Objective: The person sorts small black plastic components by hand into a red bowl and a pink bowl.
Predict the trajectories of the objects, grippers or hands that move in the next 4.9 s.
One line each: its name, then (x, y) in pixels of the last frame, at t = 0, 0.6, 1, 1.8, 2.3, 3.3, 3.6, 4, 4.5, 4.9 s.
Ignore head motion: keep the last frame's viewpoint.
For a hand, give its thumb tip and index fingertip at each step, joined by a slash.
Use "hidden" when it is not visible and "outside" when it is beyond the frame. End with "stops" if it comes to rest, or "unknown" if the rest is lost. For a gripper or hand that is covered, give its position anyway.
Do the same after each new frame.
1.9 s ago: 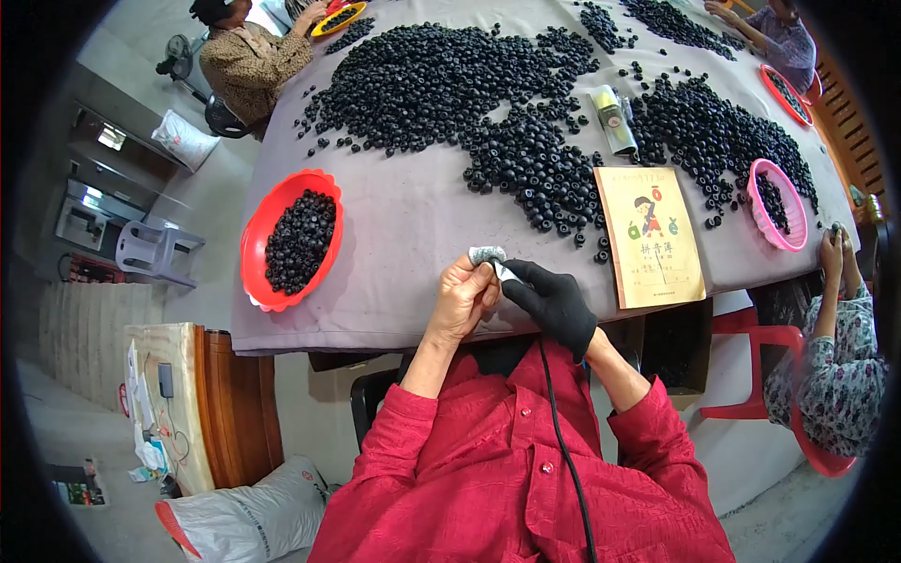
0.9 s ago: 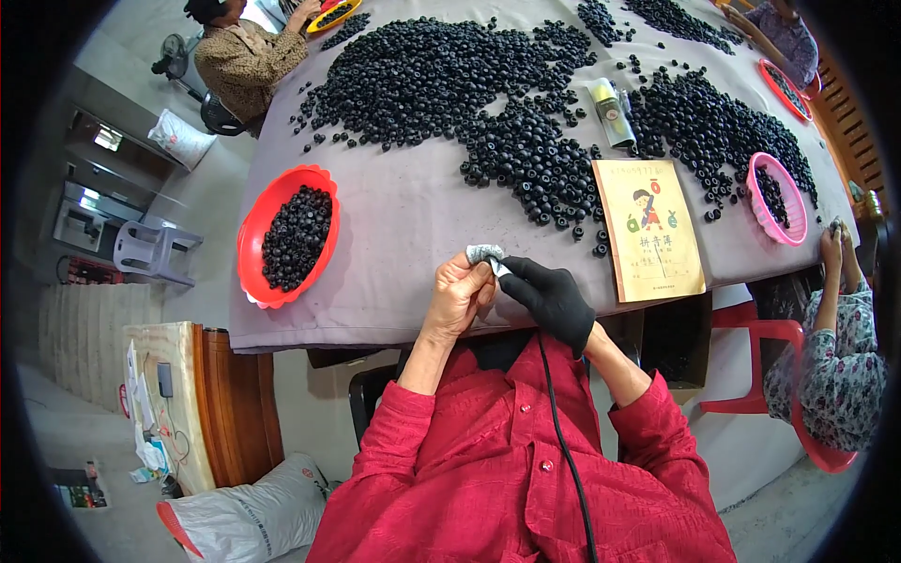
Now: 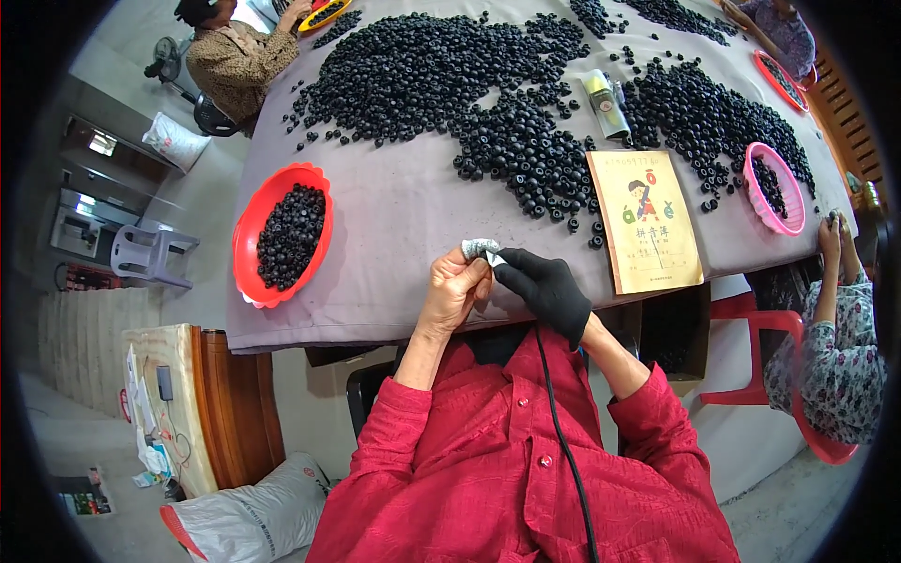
black plastic bead: (483, 255) (483, 254) (483, 255) (389, 249) hidden hidden hidden hidden hidden hidden
handful of black plastic beads: hidden hidden hidden hidden hidden (481, 206) (454, 243) (445, 253) (447, 244) (455, 235)
left hand: (484, 258)/(493, 251) (479, 256)/(491, 247) (480, 258)/(490, 249) (391, 254)/(395, 238) (386, 201)/(382, 187) (504, 203)/(504, 187) (469, 238)/(469, 221) (456, 262)/(447, 245) (461, 239)/(453, 222) (467, 171)/(466, 153)

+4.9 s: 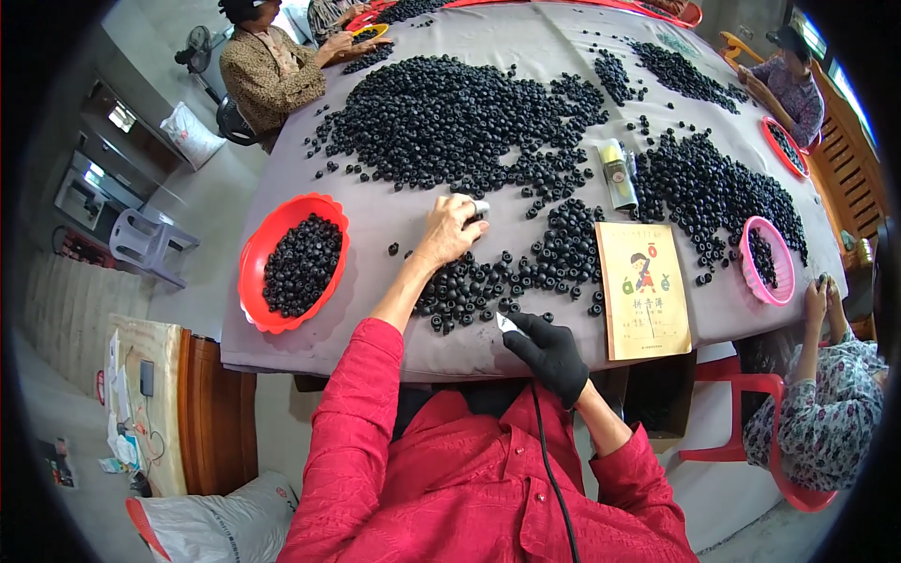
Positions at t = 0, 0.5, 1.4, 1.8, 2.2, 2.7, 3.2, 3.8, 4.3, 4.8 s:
small metal trimming knife: (505, 324) (512, 318) (514, 313) (500, 317) (511, 311) (503, 321) (514, 316) (505, 331) (493, 338) (493, 339)
black plastic bead: hidden hidden (435, 320) (488, 350) hidden hidden hidden (486, 329) stops
left hand: (481, 228)/(481, 209) (437, 275)/(440, 263) (441, 327)/(436, 314) (495, 359)/(497, 348) (509, 355)/(511, 346) (498, 353)/(503, 345) (493, 334)/(498, 332) (480, 332)/(486, 322) stops
right hand: (510, 337)/(508, 318) (514, 333)/(513, 315) (517, 329)/(517, 312) (496, 332)/(497, 315) (501, 329)/(504, 313) (496, 339)/(503, 316) (504, 333)/(508, 311) (504, 347)/(502, 321) (499, 353)/(495, 328) (498, 353)/(494, 326)

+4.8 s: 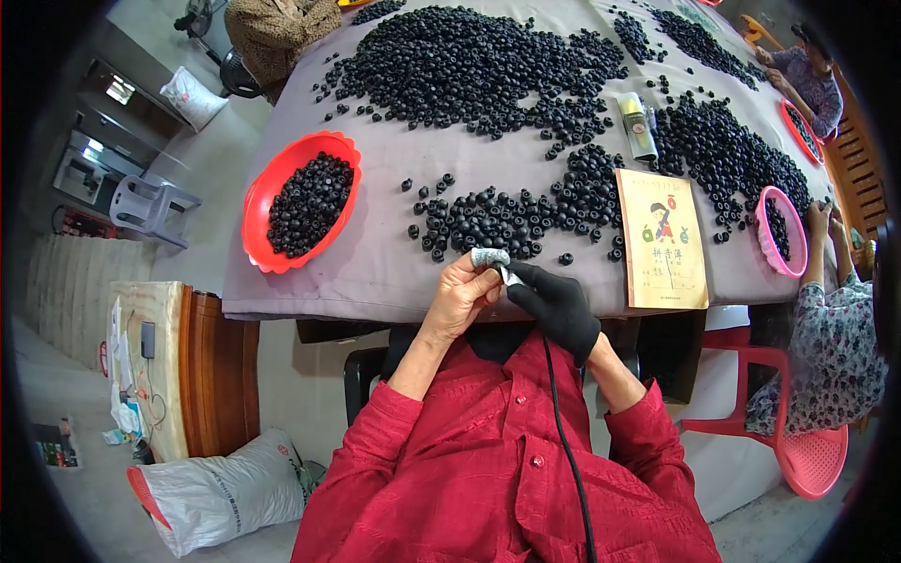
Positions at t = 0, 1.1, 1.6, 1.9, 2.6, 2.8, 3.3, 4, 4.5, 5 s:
small metal trimming knife: (510, 277) (507, 278) (506, 276) (505, 279) (509, 274) (518, 269) (514, 272) (510, 273) (509, 274) (524, 266)
black plastic bead: hidden hidden hidden hidden hidden hidden hidden (434, 252) (469, 263) (510, 276)
left hand: (495, 271)/(502, 258) (497, 273)/(506, 263) (498, 275)/(506, 266) (497, 273)/(506, 264) (497, 271)/(504, 262) (494, 277)/(501, 269) (328, 216)/(318, 203) (443, 258)/(430, 248) (436, 258)/(428, 253) (511, 280)/(517, 273)

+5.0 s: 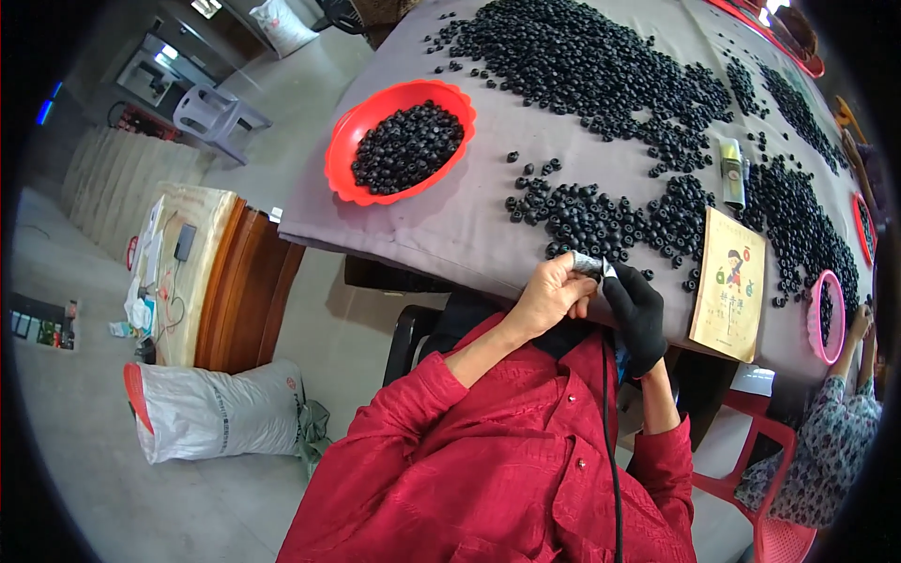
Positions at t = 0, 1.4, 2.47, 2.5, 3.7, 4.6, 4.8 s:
small metal trimming knife: (608, 270) (587, 281) stops
black plastic bead: (593, 276) (577, 268) (576, 269) (576, 269) (577, 268) hidden hidden
left hand: (594, 279)/(600, 274) (573, 268)/(584, 260) (572, 268)/(583, 265) (572, 268)/(583, 266) (574, 269)/(584, 267) (502, 201)/(499, 188) (507, 206)/(511, 190)
right hand: (609, 284)/(608, 267) (590, 297)/(589, 271) (591, 293)/(586, 271) stops

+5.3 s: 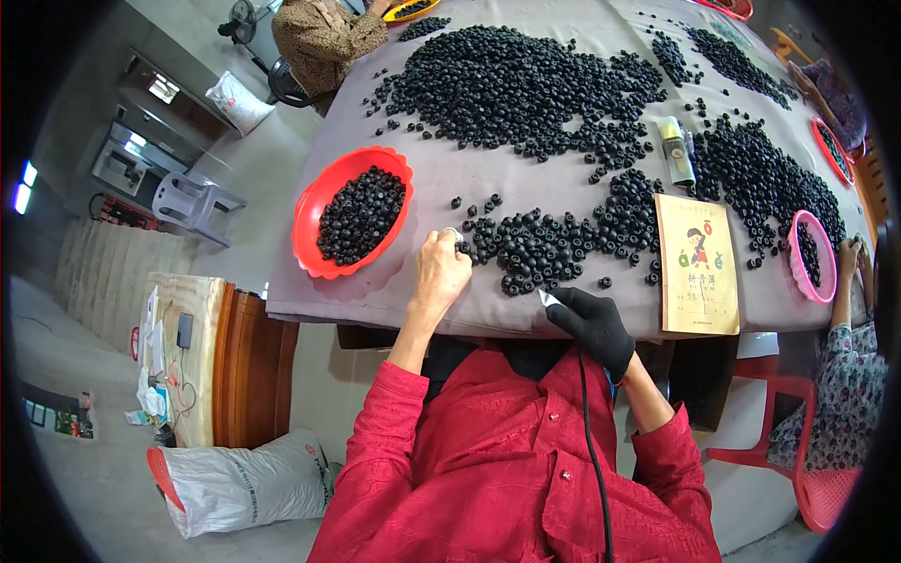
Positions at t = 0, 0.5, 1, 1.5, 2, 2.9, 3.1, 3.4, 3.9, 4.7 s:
small metal trimming knife: (548, 298) (569, 281) (568, 286) (547, 298) stops
black plastic bead: (462, 248) (542, 288) (546, 298) (535, 286) (534, 287) (535, 292) (537, 290) (535, 289) hidden hidden
left hand: (456, 252)/(454, 242) (533, 292)/(544, 285) (548, 303)/(555, 295) (534, 288)/(539, 282) (534, 290)/(541, 283) (538, 296)/(544, 289) (536, 294)/(545, 288) (534, 292)/(542, 285) (388, 217)/(387, 210) (453, 205)/(448, 196)
right hand: (555, 311)/(552, 295) (563, 294)/(561, 277) (559, 300)/(561, 278) (551, 310)/(547, 289) (549, 312)/(546, 291) (551, 310)/(545, 293) stops

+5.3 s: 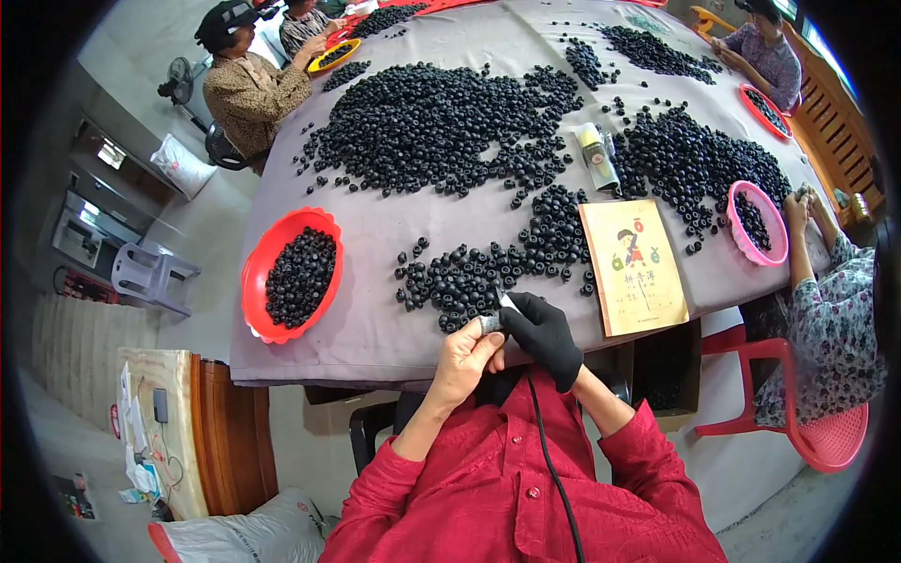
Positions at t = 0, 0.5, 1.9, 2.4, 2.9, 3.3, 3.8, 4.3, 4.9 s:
small metal trimming knife: (505, 301) (502, 309) (487, 328) stops
black plastic bead: hidden hidden (473, 321) (472, 321) (471, 323) (470, 325) (471, 324) (449, 328) hidden
left hand: (497, 333)/(506, 335) (487, 324)/(493, 322) (470, 325)/(476, 316) (471, 325)/(477, 316) (473, 326)/(479, 317) (474, 330)/(480, 321) (470, 327)/(477, 317) (441, 332)/(447, 317) (393, 296)/(390, 282)
right hand: (504, 316)/(499, 304) (498, 324)/(499, 301) (493, 340)/(483, 321) (491, 343)/(483, 321) (491, 341)/(483, 323) (488, 342)/(481, 324) (490, 343)/(481, 326) (491, 342)/(487, 324) (491, 339)/(488, 322)

